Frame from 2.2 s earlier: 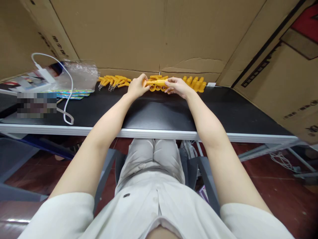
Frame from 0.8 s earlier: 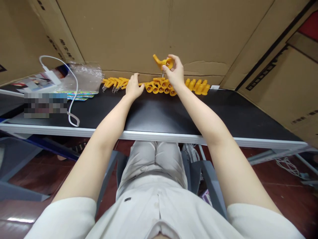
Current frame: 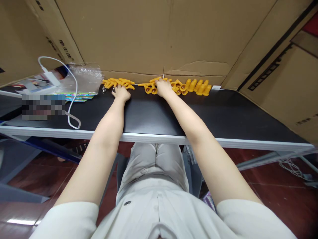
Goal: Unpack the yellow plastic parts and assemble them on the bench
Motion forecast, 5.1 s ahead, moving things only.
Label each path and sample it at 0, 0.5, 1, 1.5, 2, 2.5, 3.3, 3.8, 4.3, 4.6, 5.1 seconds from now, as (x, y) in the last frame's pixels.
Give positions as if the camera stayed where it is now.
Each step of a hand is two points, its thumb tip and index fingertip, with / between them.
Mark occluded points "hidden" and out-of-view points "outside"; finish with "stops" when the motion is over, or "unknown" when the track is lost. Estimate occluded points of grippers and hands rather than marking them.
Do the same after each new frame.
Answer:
yellow corkscrew with sleeve: (159, 81) (165, 85) (165, 85) (165, 85) (165, 85) (165, 85) (165, 85) (165, 85) (165, 85) hidden hidden
yellow T-handle corkscrew: (127, 86) (127, 86) (127, 86) (129, 88) (133, 88) (130, 96) (131, 97) (132, 80) (145, 87) (147, 88) (149, 89)
yellow plastic sleeve: hidden hidden hidden hidden hidden (207, 89) (205, 79) (198, 76) (183, 81) (173, 83) (173, 85)
left hand: (130, 92)/(125, 88) (137, 87)/(125, 89) (131, 94)/(123, 89) (126, 92)/(123, 88) (127, 74)/(126, 73) (137, 91)/(135, 91) (132, 100)/(129, 102) (135, 86)/(128, 78) (144, 92)/(145, 84) (145, 93)/(146, 86) (147, 92)/(148, 86)
right hand: (160, 88)/(156, 83) (180, 76)/(178, 69) (197, 95)/(201, 84) (194, 94)/(194, 92) (194, 94)/(195, 92) (194, 95)/(194, 92) (198, 81)/(198, 79) (193, 79)/(195, 72) unknown

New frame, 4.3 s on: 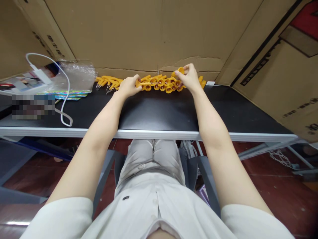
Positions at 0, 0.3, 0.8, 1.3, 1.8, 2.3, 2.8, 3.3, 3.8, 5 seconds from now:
yellow T-handle corkscrew: (140, 84) (142, 85) (143, 85) (147, 84) (147, 84) (147, 84) (150, 79) (147, 83) stops
yellow plastic sleeve: (178, 76) (168, 79) (167, 82) (164, 83) (163, 83) (164, 82) (166, 81) (163, 82) stops
left hand: (139, 89)/(140, 81) (140, 89)/(141, 82) (142, 89)/(143, 83) (146, 88)/(148, 83) (145, 88)/(147, 83) (146, 88)/(148, 83) (148, 86)/(150, 77) (146, 88)/(148, 81) (147, 87)/(149, 80) (148, 88)/(146, 81)

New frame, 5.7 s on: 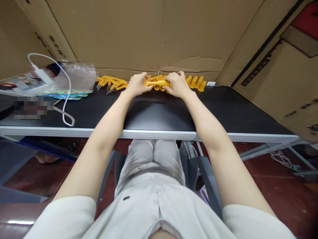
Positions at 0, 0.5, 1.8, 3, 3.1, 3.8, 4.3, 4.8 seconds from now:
yellow T-handle corkscrew: (148, 84) (148, 83) (148, 83) (150, 82) (149, 82) (173, 64) (174, 79) hidden
yellow plastic sleeve: (162, 83) (163, 82) (162, 81) (164, 81) (163, 81) (182, 73) (177, 83) (174, 84)
right hand: (162, 86)/(161, 83) (164, 85)/(162, 80) (164, 84)/(161, 79) (162, 87)/(162, 81) (162, 87)/(162, 78) (176, 72)/(180, 71) (173, 79)/(177, 75) (172, 86)/(168, 80)

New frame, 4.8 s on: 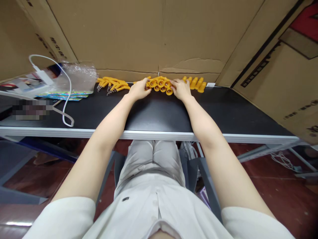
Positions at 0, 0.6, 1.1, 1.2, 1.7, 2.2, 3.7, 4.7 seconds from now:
yellow T-handle corkscrew: (123, 86) (123, 86) (123, 84) (124, 86) (123, 82) (126, 73) (131, 77) (143, 75)
yellow plastic sleeve: (202, 86) (202, 86) (202, 86) (202, 86) (202, 78) (173, 73) (151, 90) (160, 80)
left hand: (149, 91)/(149, 81) (149, 93)/(151, 89) (129, 89)/(128, 83) (125, 92)/(122, 86) (122, 85)/(122, 80) (133, 73)/(130, 71) (125, 79)/(122, 74) (144, 78)/(140, 70)
right hand: (172, 87)/(168, 81) (194, 83)/(197, 78) (192, 91)/(196, 88) (193, 92)/(196, 88) (200, 79)/(199, 74) (170, 78)/(173, 70) (153, 98)/(152, 89) (159, 87)/(161, 79)

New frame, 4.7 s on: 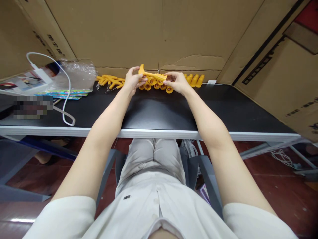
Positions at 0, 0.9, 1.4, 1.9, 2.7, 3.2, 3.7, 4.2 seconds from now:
yellow T-handle corkscrew: (143, 72) (147, 81) stops
left hand: (144, 76)/(140, 67) (149, 86)/(146, 80) (149, 88)/(147, 81) (149, 88)/(150, 81) (152, 85)/(149, 80) (153, 85)/(149, 80) (155, 85)/(149, 81) (157, 85)/(152, 81)
right hand: (159, 85)/(161, 77) (160, 80)/(165, 81) (163, 76)/(166, 82) (168, 67)/(165, 84) (165, 81)/(166, 77) (164, 74)/(168, 82) stops

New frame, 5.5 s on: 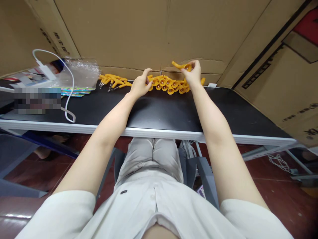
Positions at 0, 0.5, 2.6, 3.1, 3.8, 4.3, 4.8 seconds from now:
yellow T-handle corkscrew: (179, 66) (177, 80) hidden hidden hidden hidden hidden
yellow plastic sleeve: (188, 68) (182, 83) stops
yellow T-handle corkscrew: (125, 84) (125, 84) (125, 84) (127, 84) (132, 70) (139, 72) (142, 73)
yellow plastic sleeve: (202, 82) (202, 82) (202, 82) (202, 82) (201, 83) (202, 82) (188, 77)
left hand: (156, 81)/(154, 73) (153, 85)/(155, 78) (146, 84)/(148, 82) (132, 91)/(129, 88) (134, 75)/(130, 71) (141, 73)/(138, 75) (143, 67)/(140, 73)
right hand: (171, 66)/(173, 63) (178, 87)/(179, 80) (192, 82)/(192, 82) (192, 88)/(195, 84) (190, 93)/(190, 91) (193, 91)/(192, 87) (187, 83)/(187, 76)

